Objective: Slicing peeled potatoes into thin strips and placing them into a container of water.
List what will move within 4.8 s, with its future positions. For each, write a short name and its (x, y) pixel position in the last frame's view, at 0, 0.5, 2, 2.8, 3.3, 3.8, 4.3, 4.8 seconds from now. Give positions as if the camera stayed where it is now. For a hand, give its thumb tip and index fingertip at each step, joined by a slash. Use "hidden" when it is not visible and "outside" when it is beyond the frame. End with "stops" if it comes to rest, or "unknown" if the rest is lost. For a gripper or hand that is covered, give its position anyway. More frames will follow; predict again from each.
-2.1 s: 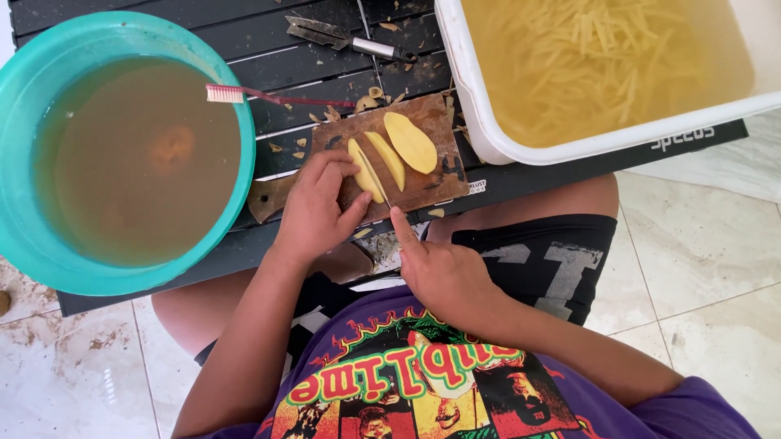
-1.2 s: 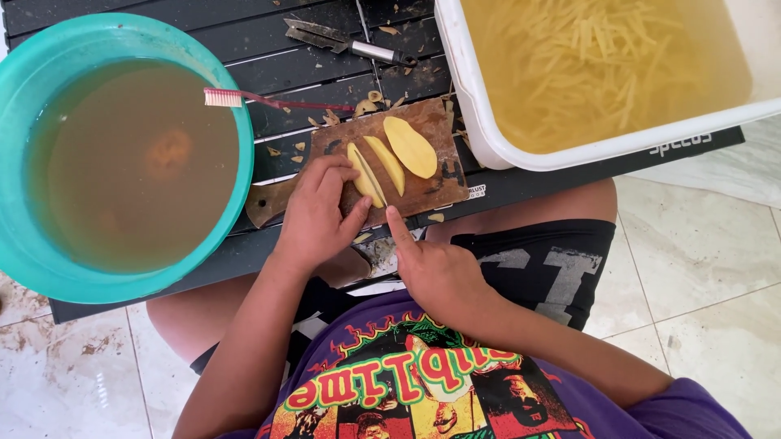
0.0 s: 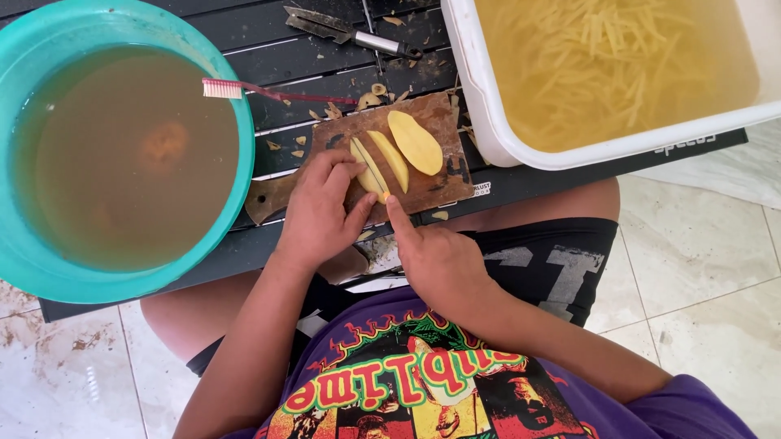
orange-handled knife: (383, 193) (390, 197) (407, 216) (409, 214) (404, 215) stops
peeled potato piece: (367, 171) (368, 170) (366, 176) (356, 172) (359, 196) (360, 189) (370, 189) (371, 186)
left hand: (372, 194)/(362, 170) (379, 195)/(361, 169) (367, 197)/(373, 167) (367, 182)/(347, 169) (356, 180)/(346, 169) (351, 190)/(352, 183) (359, 187)/(360, 183) (363, 190)/(359, 180)
right hand: (404, 237)/(391, 199) (413, 244)/(399, 206) (428, 267)/(420, 219) (431, 265)/(423, 218) (424, 265)/(416, 217) (420, 265)/(412, 216) (417, 263)/(411, 214) (415, 261)/(408, 212)

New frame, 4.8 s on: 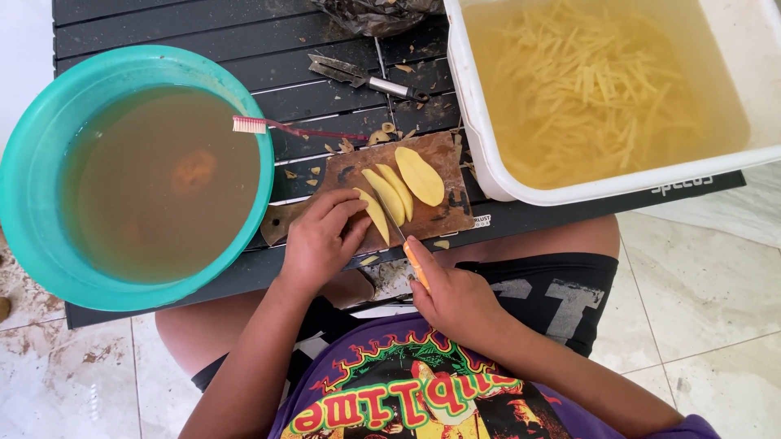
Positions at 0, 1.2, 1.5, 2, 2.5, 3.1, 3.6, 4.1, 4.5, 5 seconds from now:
orange-handled knife: (404, 240) (419, 252) (401, 242) (397, 245) (398, 243) (396, 245) (393, 244) (389, 236) (384, 233) (404, 257)
right hand: (414, 287)/(410, 240) (433, 293)/(430, 245) (416, 291)/(411, 243) (414, 291)/(403, 248) (415, 290)/(405, 249) (414, 291)/(402, 249) (413, 290)/(399, 249) (411, 279)/(393, 240) (408, 275)/(389, 233) (432, 306)/(413, 264)

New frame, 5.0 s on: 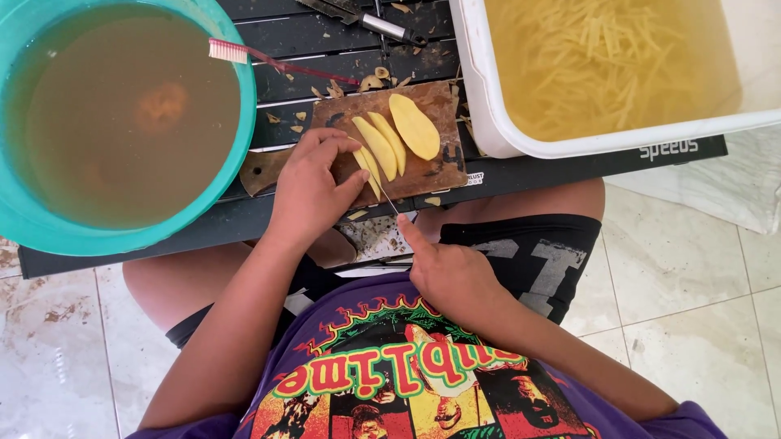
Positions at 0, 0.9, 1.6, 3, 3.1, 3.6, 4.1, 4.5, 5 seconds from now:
orange-handled knife: (395, 211) (394, 200) (414, 207) (405, 198) (400, 196) (390, 177) (391, 155) (419, 144) (383, 149)
left hand: (363, 175)/(357, 150) (356, 190)/(355, 166) (369, 178)/(374, 152) (355, 178)/(355, 175) (360, 179)/(354, 166) (360, 176)/(350, 156) stops
right hand: (422, 261)/(405, 218) (413, 246)/(404, 199) (433, 259)/(426, 210) (421, 246)/(415, 198) (415, 241)/(408, 194) (405, 221)/(394, 177) (419, 184)/(403, 157) (419, 205)/(431, 164) (388, 172)/(391, 150)

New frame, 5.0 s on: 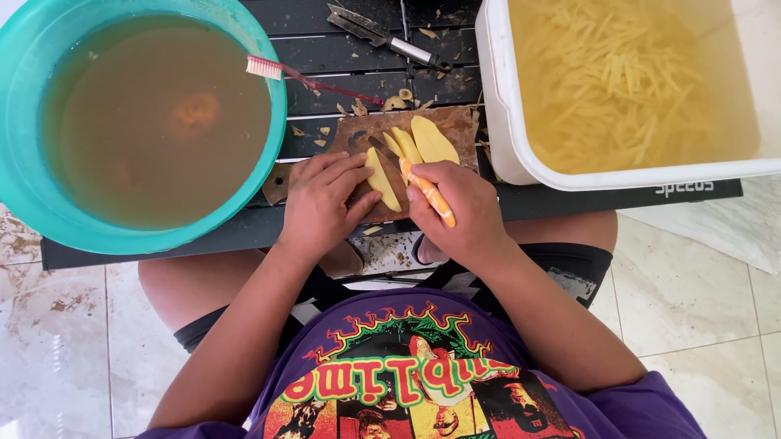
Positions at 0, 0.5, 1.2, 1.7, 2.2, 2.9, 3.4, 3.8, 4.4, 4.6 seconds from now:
orange-handled knife: (408, 169) (403, 171) (406, 187) (416, 209) (425, 236) (456, 241) (444, 232) (411, 194) (416, 175) (397, 176)
peeled potato piece: (382, 179) (381, 181) (381, 180) (382, 180) (381, 181) (379, 178) (379, 179) (380, 180) (403, 177) (377, 177)
left hand: (377, 191)/(370, 173) (376, 191)/(369, 173) (375, 191)/(371, 172) (376, 191)/(370, 171) (376, 191)/(370, 171) (377, 191)/(370, 171) (390, 196)/(380, 156) (377, 190)/(368, 167) (399, 187)/(391, 168) (376, 191)/(366, 173)
right hand: (411, 192)/(416, 171) (398, 183)/(403, 164) (399, 204)/(404, 188) (416, 226)/(414, 212) (420, 260)/(420, 245) (458, 263)/(459, 250) (446, 258)/(448, 240) (410, 218)/(412, 196) (411, 198)/(412, 172) (394, 198)/(389, 176)

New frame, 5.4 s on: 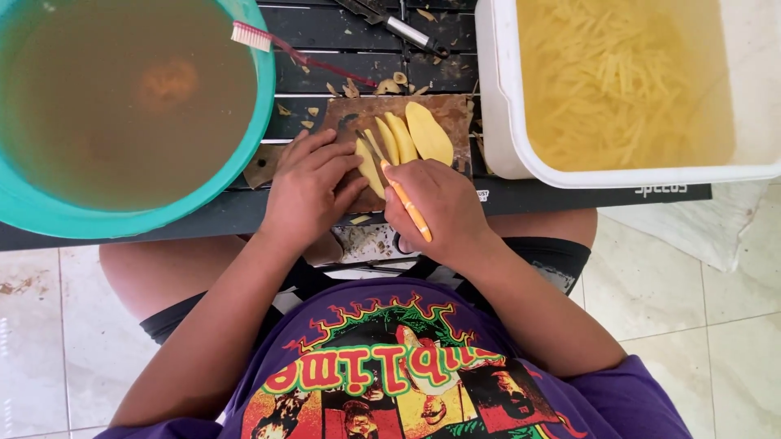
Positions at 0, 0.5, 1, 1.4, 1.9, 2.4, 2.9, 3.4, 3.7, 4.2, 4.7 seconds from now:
orange-handled knife: (389, 172) (393, 166) (397, 162) (391, 164) (395, 173) (406, 208) (434, 244) (430, 224) (419, 211) (389, 175) (394, 205)
right hand: (384, 197)/(387, 179) (393, 181)/(394, 161) (396, 175)/(396, 157) (388, 175)/(390, 157) (389, 189)/(393, 173) (406, 230)/(406, 219) (435, 265)/(436, 253) (436, 243)/(435, 224) (421, 232)/(421, 214) (384, 192)/(384, 172) (393, 227)/(393, 212)

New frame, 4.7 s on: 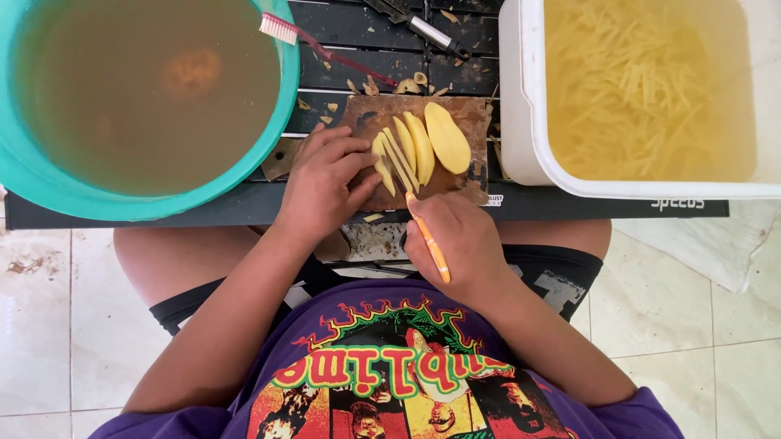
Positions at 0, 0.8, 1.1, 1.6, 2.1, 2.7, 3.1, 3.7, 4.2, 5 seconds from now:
orange-handled knife: (412, 202) (439, 211) (437, 211) (430, 201) (430, 192) (431, 198) (421, 202) (403, 192) (399, 196) (397, 206)
right hand: (410, 224)/(411, 209) (443, 230)/(444, 212) (442, 227)/(442, 209) (435, 223)/(435, 202) (443, 204)/(442, 190) (437, 220)/(439, 201) (422, 228)/(424, 206) (401, 217)/(402, 195) (392, 223)/(400, 204) (389, 224)/(397, 214)

